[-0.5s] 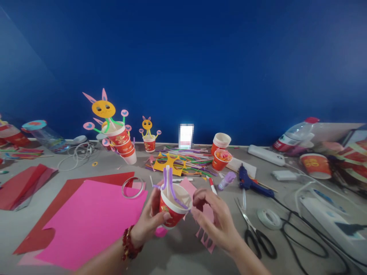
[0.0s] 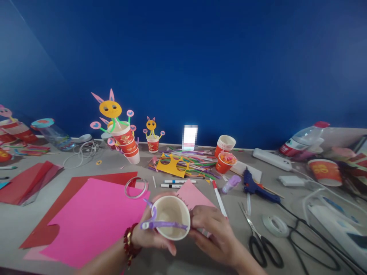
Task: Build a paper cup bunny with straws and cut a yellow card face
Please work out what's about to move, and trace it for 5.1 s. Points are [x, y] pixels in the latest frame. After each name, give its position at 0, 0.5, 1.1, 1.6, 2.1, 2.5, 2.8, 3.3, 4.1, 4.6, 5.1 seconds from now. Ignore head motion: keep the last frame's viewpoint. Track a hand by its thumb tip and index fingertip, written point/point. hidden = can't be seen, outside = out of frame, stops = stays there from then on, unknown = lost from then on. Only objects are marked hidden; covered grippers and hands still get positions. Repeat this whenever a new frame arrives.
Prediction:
red paper cup with purple and white straws: hidden hidden [164, 206] [165, 206] [166, 205] [170, 209] [172, 210] [173, 204] [173, 205] [173, 201] [173, 198]
right hand: [190, 230]/[188, 234] [191, 218]/[193, 227] [194, 214]/[193, 221] [194, 215]/[193, 221] [193, 218]/[194, 217] [190, 217]/[187, 208] [191, 217]/[186, 208] [191, 218]/[187, 213] [190, 219]/[189, 214] [191, 217]/[189, 212] [189, 215]/[191, 218]

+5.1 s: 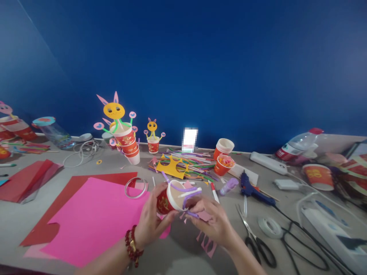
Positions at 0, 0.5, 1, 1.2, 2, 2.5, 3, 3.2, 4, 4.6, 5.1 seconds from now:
red paper cup with purple and white straws: [173, 199] [175, 199] [176, 200] [175, 200] [172, 202] [171, 203] [174, 204] [174, 203] [184, 231] [183, 229] [181, 227]
left hand: [172, 211]/[165, 187] [174, 211]/[173, 196] [173, 211]/[175, 203] [173, 212]/[176, 204] [161, 193]/[162, 183] [174, 219]/[165, 187] [178, 217]/[170, 188] [179, 219]/[170, 188] [185, 257]/[185, 211] [182, 271]/[182, 208] [185, 255]/[186, 206]
right hand: [188, 216]/[190, 218] [188, 216]/[191, 218] [186, 218]/[191, 223] [185, 218]/[188, 222] [185, 218]/[185, 219] [187, 220]/[187, 221] [185, 224]/[185, 224] [183, 226]/[184, 225] [191, 214]/[189, 209] [190, 210]/[191, 207] [186, 207]/[186, 205]

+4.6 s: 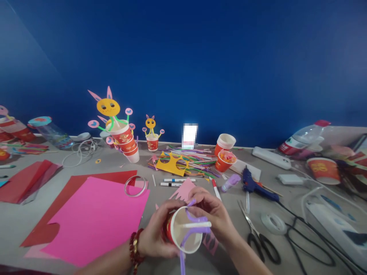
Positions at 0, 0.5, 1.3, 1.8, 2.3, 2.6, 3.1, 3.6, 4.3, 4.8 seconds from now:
red paper cup with purple and white straws: [183, 228] [182, 226] [174, 208] [171, 208] [171, 208] [171, 207] [173, 208] [176, 208] [177, 210] [177, 213]
blue hot glue gun: [253, 186] [253, 186] [253, 186] [253, 186] [253, 186] [253, 186] [253, 186] [251, 182] [304, 178] [263, 178]
thin wooden skewer: [263, 186] [263, 186] [263, 186] [263, 186] [263, 186] [263, 186] hidden hidden [287, 175] [245, 175]
left hand: [183, 272]/[182, 206] [186, 256]/[186, 205] [182, 230]/[173, 193] [181, 231]/[169, 194] [181, 227]/[167, 193] [180, 222]/[166, 191] [175, 220]/[169, 193] [180, 221]/[173, 194] [180, 225]/[172, 194] [180, 226]/[175, 196]
right hand: [190, 209]/[191, 206] [186, 206]/[186, 203] [187, 235]/[182, 234] [186, 234]/[180, 234] [186, 228]/[179, 226] [186, 229]/[181, 225] [248, 204]/[242, 204] [258, 191]/[251, 181] [285, 178]/[277, 178] [263, 182]/[259, 177]

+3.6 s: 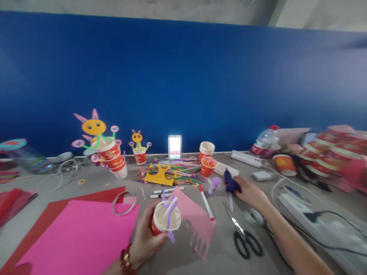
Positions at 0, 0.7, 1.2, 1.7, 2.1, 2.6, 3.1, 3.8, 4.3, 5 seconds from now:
red paper cup with purple and white straws: [165, 218] [165, 219] [166, 222] [168, 222] [168, 227] [171, 229] [173, 231] [172, 231] [172, 230] [170, 227]
blue hot glue gun: [232, 183] [267, 173] [240, 178] [261, 173] [212, 209] [206, 211] [206, 213] [206, 213] [206, 213] [211, 210]
thin wooden skewer: hidden [254, 173] [225, 177] [224, 184] stops
left hand: [169, 231]/[161, 204] [169, 233]/[160, 203] [169, 235]/[163, 205] [172, 243]/[164, 206] [174, 255]/[165, 208] [178, 253]/[170, 207] [178, 256]/[171, 208] [181, 255]/[172, 208] [181, 257]/[171, 208] [179, 250]/[169, 207]
right hand: [238, 191]/[231, 182] [254, 175]/[250, 176] [240, 182]/[237, 177] [248, 174]/[247, 176] [205, 215]/[202, 208] [197, 218]/[196, 219] [196, 219]/[200, 224] [197, 218]/[205, 224] [199, 217]/[205, 223] [200, 216]/[202, 217]

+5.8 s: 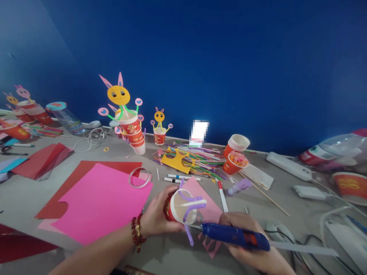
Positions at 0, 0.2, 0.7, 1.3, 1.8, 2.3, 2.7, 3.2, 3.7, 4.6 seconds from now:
blue hot glue gun: [235, 236] [233, 236] [231, 236] [232, 236] [231, 235] [244, 237] outside [268, 186] [264, 192] [264, 192]
left hand: [186, 232]/[179, 189] [186, 232]/[179, 187] [185, 232]/[178, 187] [185, 232]/[178, 187] [184, 228]/[177, 187] [182, 227]/[177, 189] [179, 220]/[174, 189] [177, 221]/[173, 189] [180, 233]/[175, 192] [185, 237]/[177, 194]
right hand: [221, 239]/[227, 241] [222, 242]/[225, 241] [221, 242]/[226, 242] [220, 240]/[228, 241] [221, 240]/[226, 240] [228, 240]/[231, 243] [303, 204]/[298, 212] [272, 194]/[269, 189] unknown

